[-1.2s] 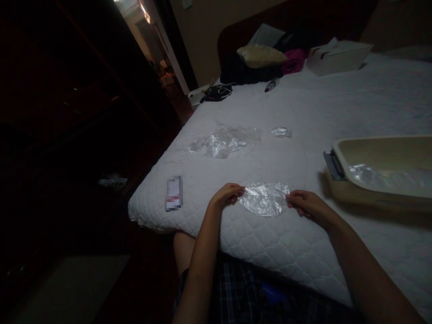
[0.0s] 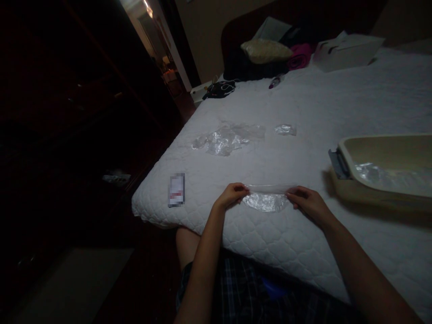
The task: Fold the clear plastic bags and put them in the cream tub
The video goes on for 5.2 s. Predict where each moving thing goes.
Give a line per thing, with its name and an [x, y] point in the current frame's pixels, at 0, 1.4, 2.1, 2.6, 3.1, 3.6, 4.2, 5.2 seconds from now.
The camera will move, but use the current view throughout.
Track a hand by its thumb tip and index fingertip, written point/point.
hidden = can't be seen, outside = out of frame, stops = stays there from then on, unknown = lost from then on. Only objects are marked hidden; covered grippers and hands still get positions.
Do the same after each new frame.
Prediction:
clear plastic bag: [266, 198] [267, 199] [269, 199] [266, 196] [268, 207] [267, 206] [270, 201] [269, 193]
left hand: [250, 193]/[248, 192] [252, 204]/[253, 192] [252, 214]/[254, 202] [251, 215]/[255, 202] [268, 246]/[272, 233] [258, 214]/[260, 208] [263, 207]/[265, 201] [263, 202]/[264, 202]
right hand: [285, 194]/[287, 195] [258, 219]/[257, 201] [297, 191]/[294, 187] [273, 205]/[267, 200] [277, 201]/[271, 200] [278, 202]/[272, 200] [287, 208]/[274, 200] [279, 204]/[275, 201]

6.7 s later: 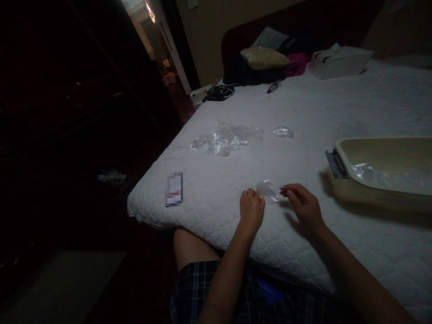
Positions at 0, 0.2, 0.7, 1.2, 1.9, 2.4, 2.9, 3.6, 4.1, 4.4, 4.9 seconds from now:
clear plastic bag: [269, 192] [269, 192] [269, 193] [269, 193] [269, 193] [274, 197] [275, 198] [278, 198] [322, 189] outside outside
left hand: [262, 198]/[260, 199] [263, 198]/[260, 198] [265, 199]/[266, 194] [265, 201]/[266, 197] [265, 205]/[267, 193] [266, 203]/[270, 200] [272, 197]/[269, 198] [275, 202]/[270, 196] [271, 198]/[268, 196] [269, 195]/[267, 195] [267, 193]/[265, 194]
right hand: [286, 189]/[280, 189] [273, 177]/[262, 187] [278, 177]/[267, 179] [281, 180]/[278, 179] [279, 204]/[271, 198] [288, 195]/[283, 192] [282, 195]/[281, 192] [282, 191]/[280, 191] [327, 177]/[321, 178] outside outside

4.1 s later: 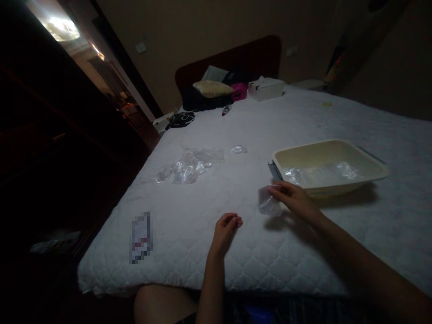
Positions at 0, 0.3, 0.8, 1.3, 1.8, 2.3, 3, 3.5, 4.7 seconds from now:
clear plastic bag: [269, 201] [329, 157] [339, 173] [331, 175] hidden hidden hidden hidden hidden
clear plastic bag: hidden hidden hidden hidden hidden [186, 177] [187, 177] [195, 190] [229, 211]
left hand: [237, 218]/[236, 216] [235, 215]/[235, 215] [233, 214]/[234, 214] [231, 213]/[233, 215] [231, 213]/[233, 214] [222, 214]/[226, 216] [189, 186]/[189, 181] [197, 192]/[201, 196] [222, 213]/[218, 218]
right hand: [269, 190]/[268, 190] [330, 150]/[329, 146] [338, 165]/[339, 161] [333, 173]/[330, 174] [314, 159]/[309, 159] [231, 211]/[226, 204] [233, 209]/[229, 204] [232, 209]/[228, 205] [237, 201]/[236, 201]

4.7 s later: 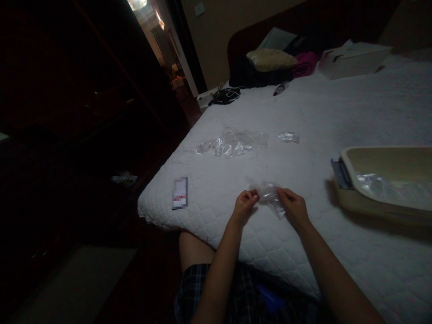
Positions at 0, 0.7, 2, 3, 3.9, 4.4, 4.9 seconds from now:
clear plastic bag: [269, 197] [259, 206] [276, 207] [269, 219] [267, 208] [265, 219] [268, 223]
left hand: [257, 197]/[250, 200] [252, 191]/[252, 195] [248, 199]/[257, 191] [244, 189]/[252, 200] [241, 189]/[251, 193] [249, 201]/[247, 198] [256, 201]/[263, 193]
right hand: [276, 191]/[273, 190] [276, 193]/[273, 195] [280, 190]/[281, 198] [300, 188]/[287, 190] [277, 196]/[279, 194] [282, 206]/[281, 204] [280, 194]/[275, 193]

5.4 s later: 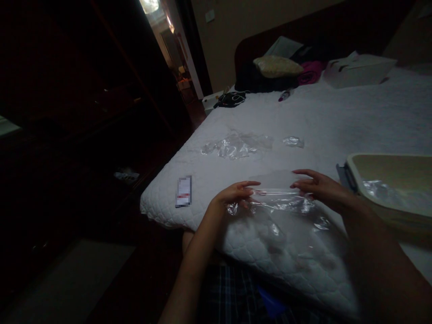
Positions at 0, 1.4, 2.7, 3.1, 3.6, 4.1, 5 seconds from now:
clear plastic bag: [280, 219] [274, 201] [271, 203] [273, 204] [270, 204] stops
left hand: [256, 195]/[261, 185] [257, 218]/[255, 201] [239, 216]/[243, 212] [238, 216]/[240, 209] [242, 208]/[245, 199] [246, 204]/[246, 197] [248, 210]/[251, 208]
right hand: [294, 184]/[292, 174] [284, 192]/[280, 186] [248, 220]/[245, 217] [247, 218]/[244, 219] [250, 207]/[251, 209] [257, 202]/[257, 198] [261, 203]/[258, 201]

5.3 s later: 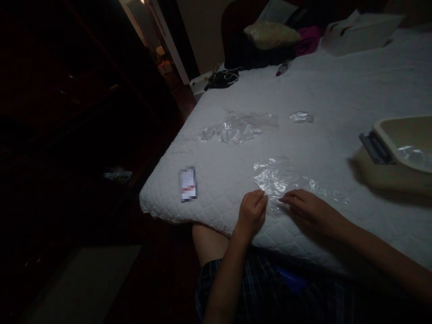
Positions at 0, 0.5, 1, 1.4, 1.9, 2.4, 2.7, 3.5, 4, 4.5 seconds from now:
left hand: [265, 203]/[270, 197] [269, 206]/[273, 200] [273, 208]/[274, 200] [273, 210]/[275, 202] [273, 209]/[275, 201] [268, 202]/[270, 194] [275, 212]/[279, 203] stops
right hand: [291, 208]/[278, 202] [286, 207]/[279, 202] [284, 189]/[282, 182] [284, 189]/[284, 184] [284, 189]/[283, 192] [294, 199]/[288, 197] [307, 224]/[292, 220] [304, 218]/[293, 214] [298, 200]/[290, 196] [288, 187]/[284, 180]

